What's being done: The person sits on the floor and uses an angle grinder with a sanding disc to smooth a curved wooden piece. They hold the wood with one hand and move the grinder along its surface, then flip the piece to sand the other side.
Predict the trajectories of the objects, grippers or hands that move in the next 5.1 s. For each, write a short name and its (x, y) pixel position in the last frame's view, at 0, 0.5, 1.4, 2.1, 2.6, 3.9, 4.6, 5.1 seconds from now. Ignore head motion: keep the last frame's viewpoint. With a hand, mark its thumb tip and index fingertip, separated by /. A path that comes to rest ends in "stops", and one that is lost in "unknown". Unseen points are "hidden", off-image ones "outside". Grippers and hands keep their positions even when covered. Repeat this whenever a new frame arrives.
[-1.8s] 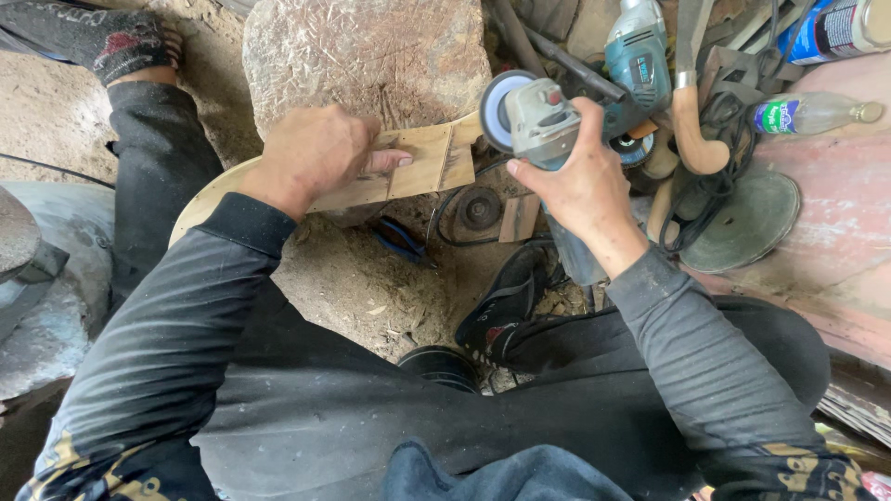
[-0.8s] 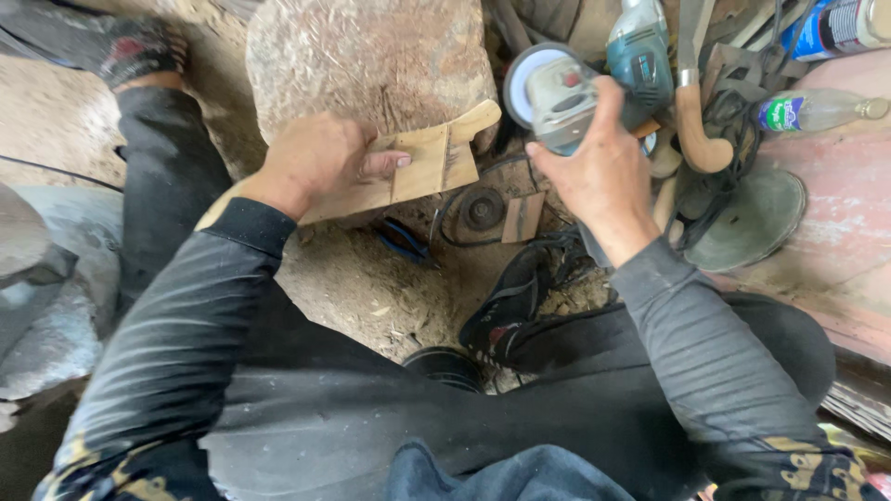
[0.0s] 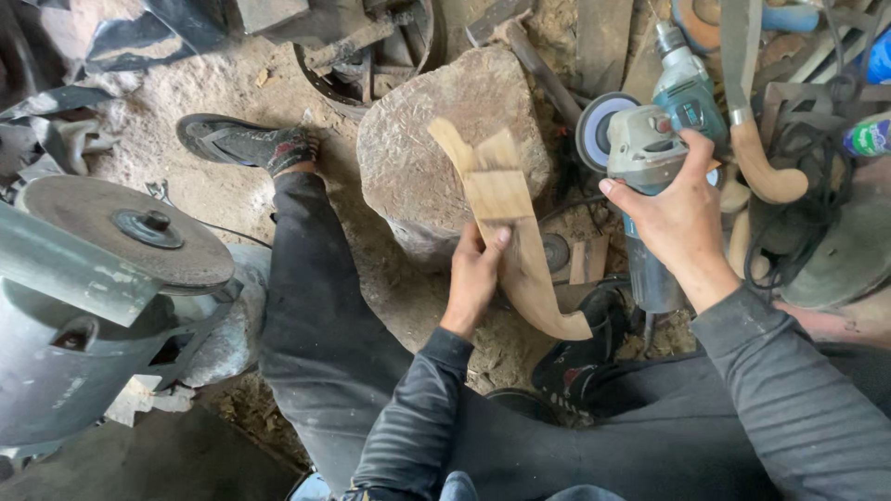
curved wooden sheath piece: (515, 244) (524, 247) (545, 277) stops
angle grinder with sanding disc: (646, 188) (650, 190) (593, 221) (596, 210) (584, 211) (588, 216) (590, 211) (572, 222)
left hand: (507, 228)/(499, 213) (531, 251)/(522, 227) (542, 258)/(533, 239) stops
right hand: (607, 187)/(680, 135) (610, 194)/(683, 141) (559, 227)/(605, 171) (561, 217)/(607, 164) (555, 224)/(597, 163) (556, 226)/(599, 166) (557, 221)/(599, 165) (544, 237)/(582, 171)

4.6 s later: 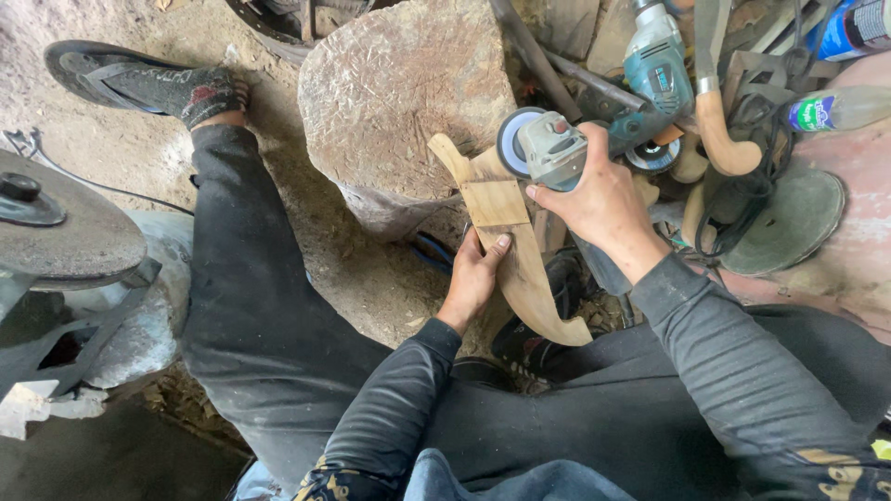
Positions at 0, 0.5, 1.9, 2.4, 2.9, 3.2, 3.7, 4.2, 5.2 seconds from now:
curved wooden sheath piece: (512, 248) (513, 248) (514, 247) (514, 248) (514, 247) (514, 249) (513, 247) (513, 247) (491, 245)
angle grinder with sanding disc: (565, 181) (547, 193) (548, 194) (552, 194) (549, 193) (528, 196) (565, 186) (570, 183) (604, 168)
left hand: (509, 229)/(505, 211) (510, 232)/(501, 215) (510, 229)/(507, 210) (510, 229)/(506, 211) (511, 228)/(507, 212) (511, 228)/(508, 214) (510, 229)/(507, 211) (511, 227)/(507, 209) (491, 223)/(495, 209)
right hand: (530, 192)/(577, 131) (517, 208)/(560, 137) (521, 211)/(561, 141) (527, 209)/(570, 138) (525, 212)/(564, 141) (509, 214)/(546, 144) (533, 200)/(578, 132) (536, 195)/(584, 129) (563, 176)/(627, 114)

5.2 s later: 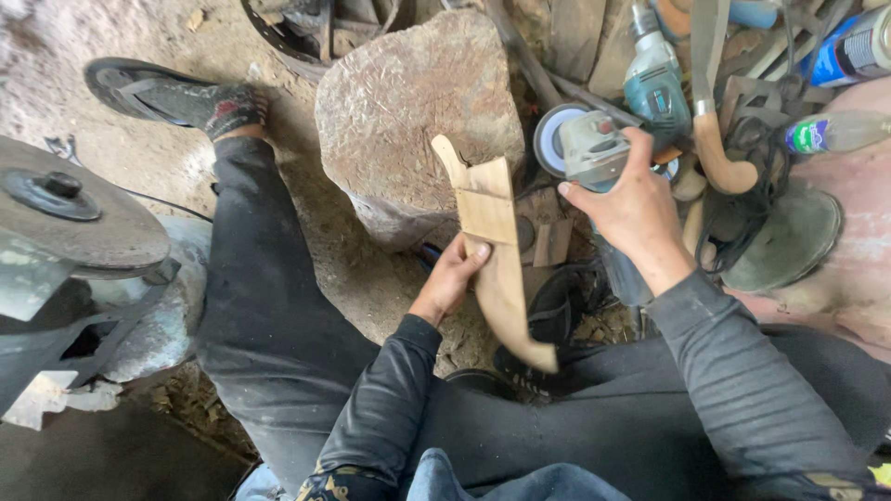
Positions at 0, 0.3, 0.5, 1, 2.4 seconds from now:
curved wooden sheath piece: (494, 255) (433, 220) (409, 189) (402, 218) (404, 223)
angle grinder with sanding disc: (603, 182) (628, 176) (626, 181) (560, 211) (560, 212)
left hand: (494, 232)/(498, 220) (464, 198)/(433, 201) (463, 173)/(417, 166) (452, 207)/(414, 190) (457, 208)/(413, 197)
right hand: (564, 189)/(625, 131) (590, 179)/(663, 124) (589, 182)/(662, 127) (529, 221)/(572, 159) (531, 223)/(575, 161)

